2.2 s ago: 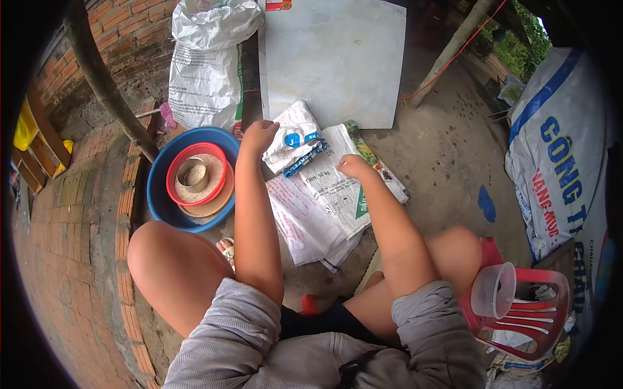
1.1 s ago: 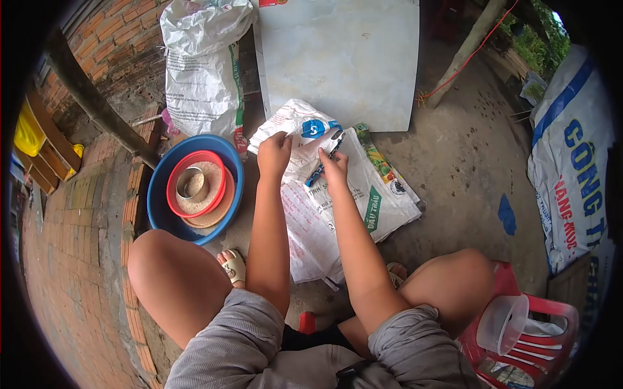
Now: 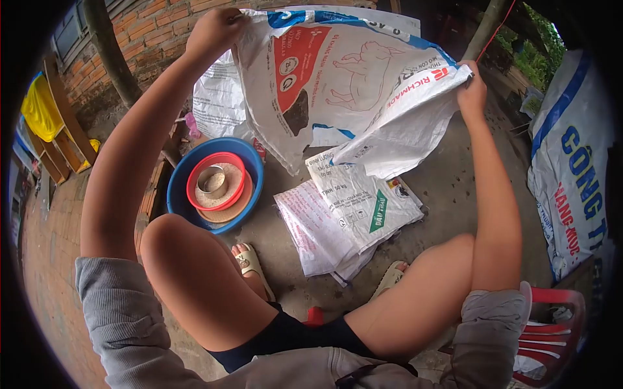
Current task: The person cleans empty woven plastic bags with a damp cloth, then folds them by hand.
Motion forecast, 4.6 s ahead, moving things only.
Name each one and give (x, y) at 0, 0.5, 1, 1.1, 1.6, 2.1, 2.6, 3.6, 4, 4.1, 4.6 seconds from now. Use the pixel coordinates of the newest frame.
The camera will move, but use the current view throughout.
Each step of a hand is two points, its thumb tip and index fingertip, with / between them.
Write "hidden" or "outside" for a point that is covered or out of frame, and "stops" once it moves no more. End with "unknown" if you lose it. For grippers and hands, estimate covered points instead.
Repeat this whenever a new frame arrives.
white Richmade woven bag with blue edges: (346, 83) (360, 116) (355, 113) (355, 112) (361, 108) (379, 148) (386, 100) (355, 192) (349, 195) (356, 190) (350, 190)
left hand: (248, 22)/(243, 23) (272, 81)/(267, 80) (247, 96)/(255, 66) (251, 99)/(261, 67) (291, 84)/(295, 48) (277, 115)/(278, 107) (282, 74)/(283, 63) (310, 225)/(318, 213) (317, 149)/(317, 134) (326, 138)/(320, 123) (313, 213)/(307, 199)
right hand: (459, 75)/(459, 65) (459, 106)/(458, 104) (423, 102)/(418, 98) (417, 99)/(409, 92) (402, 80)/(393, 71) (442, 159)/(436, 151) (495, 100)/(495, 92) (424, 196)/(421, 187) (337, 180)/(336, 166) (316, 183)/(319, 166) (314, 212)/(319, 192)

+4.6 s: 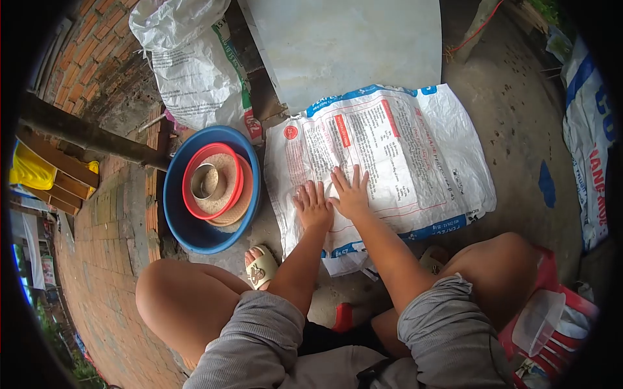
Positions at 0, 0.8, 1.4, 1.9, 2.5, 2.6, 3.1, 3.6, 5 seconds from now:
white Richmade woven bag with blue edges: (370, 160) (370, 160) (383, 151) (422, 110) (434, 107) (435, 104) (417, 107) (343, 129) (380, 139)
stack of folded woven bags: (348, 264) (348, 264) (348, 264) (358, 201) (422, 203) (425, 204) (481, 191) stops
left hand: (329, 200)/(320, 182) (285, 202)/(267, 202) (311, 160)/(313, 162) (328, 207)/(305, 207) (430, 219)/(430, 185) (437, 220)/(437, 186) (315, 135)/(325, 130) (224, 133)/(215, 120) (449, 128)/(426, 80)
right hand: (331, 199)/(333, 173) (316, 209)/(324, 179) (316, 185)/(322, 165) (408, 103)/(406, 82) (424, 100)/(419, 77) (426, 101)/(418, 77) (406, 102)/(393, 67) (263, 217)/(259, 180) (549, 163)/(550, 158)

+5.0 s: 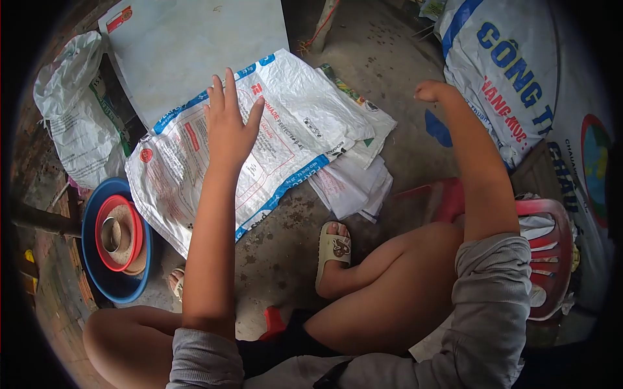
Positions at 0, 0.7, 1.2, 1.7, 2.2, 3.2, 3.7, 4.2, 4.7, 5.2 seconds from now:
white Richmade woven bag with blue edges: (251, 144) (251, 144) (251, 144) (251, 144) (251, 144) (251, 144) (251, 144) (251, 144) (268, 165) (278, 179)
blue cloth: (437, 128) (437, 128) (437, 128) (438, 124) (383, 74) (158, 109) (104, 185) (101, 179) (171, 160) (175, 137)
left hand: (260, 103)/(227, 73) (353, 124)/(347, 107) unknown
right hand: (414, 100)/(416, 96) (434, 126)/(444, 119) (423, 134)/(431, 127) (430, 128)/(434, 129) (404, 51)/(405, 50) unknown

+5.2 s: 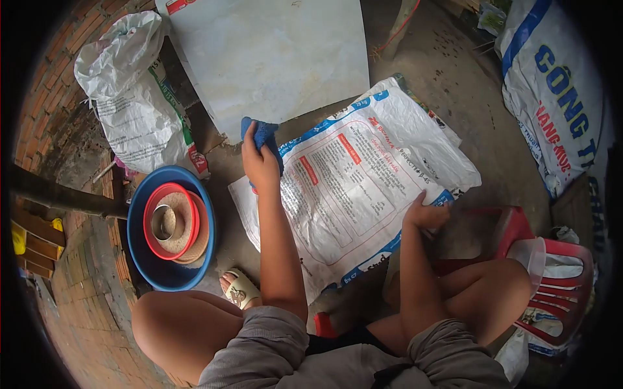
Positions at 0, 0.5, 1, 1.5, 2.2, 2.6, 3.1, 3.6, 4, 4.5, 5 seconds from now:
white Richmade woven bag with blue edges: (350, 190) (338, 193) stops
blue cloth: (265, 144) (321, 209) (239, 180) (307, 177) (298, 194) (248, 197) (264, 221) (291, 202) (312, 186) (309, 160) (306, 213)
left hand: (263, 148)/(256, 124) (332, 220)/(339, 208) (240, 195)/(233, 183) (313, 185)/(315, 176) (300, 208)/(303, 196) (249, 203)/(245, 188) (257, 222)/(257, 196) (287, 208)/(281, 184) (280, 208)/(275, 198) (245, 180)/(242, 168) (274, 224)/(275, 216)
right hand: (423, 192)/(447, 202) (361, 173)/(364, 156) unknown

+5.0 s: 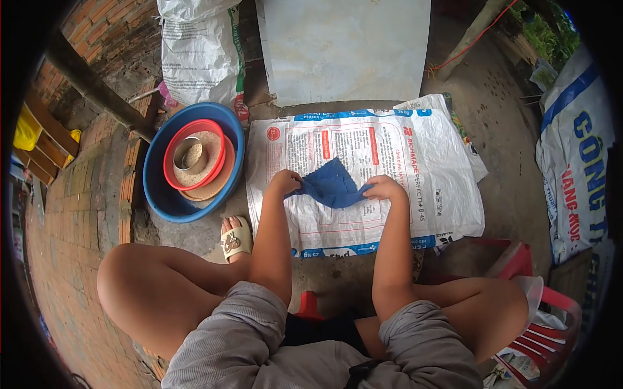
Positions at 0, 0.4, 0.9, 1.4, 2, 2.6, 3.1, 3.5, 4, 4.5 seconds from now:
blue cloth: (331, 185) (329, 173) (362, 147) (333, 159) (433, 131) (414, 147) (339, 159) (464, 176) (379, 175) (351, 143)
left hand: (296, 186)/(300, 180) (324, 194)/(322, 168) (349, 149)/(353, 146) (308, 171)/(305, 155) (310, 166)/(305, 152) (310, 157)/(307, 142) (310, 157)/(306, 142) (310, 157)/(306, 143) (310, 160)/(306, 142) (349, 138)/(344, 132)
right hand: (365, 193)/(365, 188) (337, 188)/(342, 168) (376, 142)/(372, 142) (331, 180)/(318, 161) (421, 137)/(428, 138) (412, 160)/(414, 144) (333, 175)/(324, 170) (453, 183)/(450, 169) (381, 192)/(371, 181) (354, 163)/(365, 139)

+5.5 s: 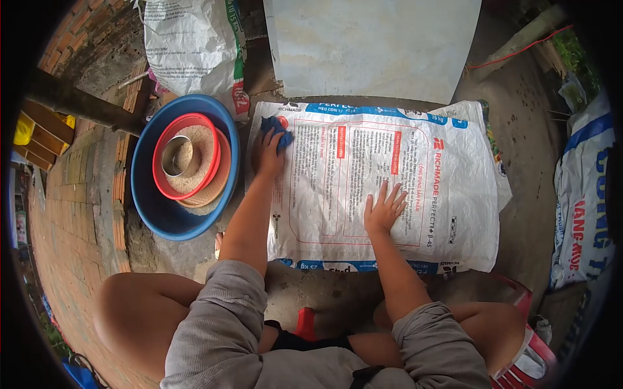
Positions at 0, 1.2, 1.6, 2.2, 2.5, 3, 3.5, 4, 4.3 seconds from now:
blue cloth: (275, 133) (368, 190) (260, 166) (308, 220) (260, 202) (257, 190) (336, 205) (303, 182) (361, 175)
left hand: (284, 150)/(287, 134) (367, 215)/(379, 201) (262, 187)/(265, 166) (298, 239)/(309, 227) (274, 221)/(278, 200) (265, 209)/(271, 190) (321, 225)/(339, 211) (304, 184)/(297, 157) (351, 169)/(346, 143)
right hand: (371, 197)/(387, 182) (373, 199)/(385, 184) (370, 197)/(387, 182) (354, 224)/(368, 205) (351, 224)/(367, 203) unknown

